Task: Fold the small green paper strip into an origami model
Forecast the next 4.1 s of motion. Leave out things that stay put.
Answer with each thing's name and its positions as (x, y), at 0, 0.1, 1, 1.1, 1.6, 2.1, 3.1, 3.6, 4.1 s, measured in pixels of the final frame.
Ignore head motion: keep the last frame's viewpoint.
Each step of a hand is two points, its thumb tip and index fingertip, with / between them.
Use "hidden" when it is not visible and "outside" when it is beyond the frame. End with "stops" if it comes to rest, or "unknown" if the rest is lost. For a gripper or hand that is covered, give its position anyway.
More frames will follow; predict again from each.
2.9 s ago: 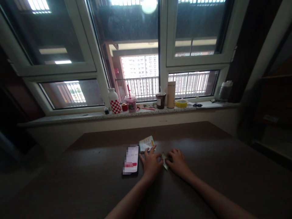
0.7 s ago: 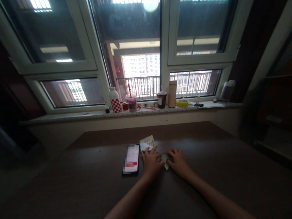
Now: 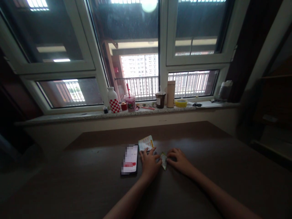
left hand: (161, 159)/(162, 159) (162, 159)/(162, 159) (164, 164)/(161, 159) (164, 165)/(160, 159) (164, 165)/(160, 159) (164, 166)/(160, 159) (165, 167)/(161, 161) stops
right hand: (167, 160)/(166, 159) (167, 159)/(166, 159) (165, 160)/(166, 158) (165, 160)/(166, 158) (166, 159)/(166, 159) (166, 159)/(167, 159) (166, 157)/(167, 159) (165, 156)/(166, 156) (166, 154)/(166, 155)

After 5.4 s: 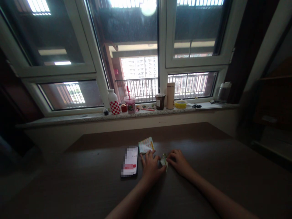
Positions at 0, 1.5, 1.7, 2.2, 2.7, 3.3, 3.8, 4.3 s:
left hand: (165, 166)/(161, 161) (161, 163)/(162, 162) (161, 163)/(161, 163) (160, 161)/(161, 161) (160, 161)/(160, 161) (161, 161)/(162, 160) stops

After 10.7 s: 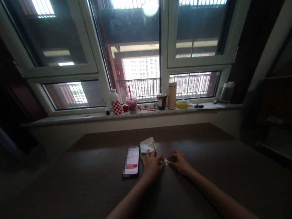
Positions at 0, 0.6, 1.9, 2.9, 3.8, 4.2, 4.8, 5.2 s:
small green patterned origami paper: (166, 162) (166, 162) (165, 158) (165, 158) (169, 162) (167, 164) (167, 166) (169, 169)
right hand: (168, 163)/(168, 160) (174, 165)/(167, 159) (168, 161)/(170, 163) (168, 162)/(169, 163) (171, 157)/(171, 158) (168, 161)/(167, 158) (168, 160)/(168, 160) (167, 159)/(166, 157)

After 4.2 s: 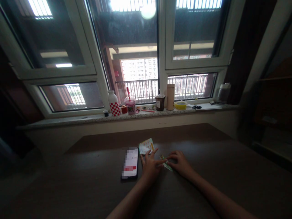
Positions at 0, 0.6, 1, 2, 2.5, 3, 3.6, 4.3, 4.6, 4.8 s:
small green patterned origami paper: (167, 165) (166, 167) (169, 170) (168, 170) (167, 171) stops
right hand: (167, 162)/(166, 159) (167, 161)/(167, 161) (166, 160)/(165, 158) (167, 160)/(167, 162) (165, 161)/(167, 163) (166, 161)/(165, 161) (165, 161)/(166, 162) (165, 162)/(166, 163) (165, 163)/(166, 165) (165, 163)/(166, 166)

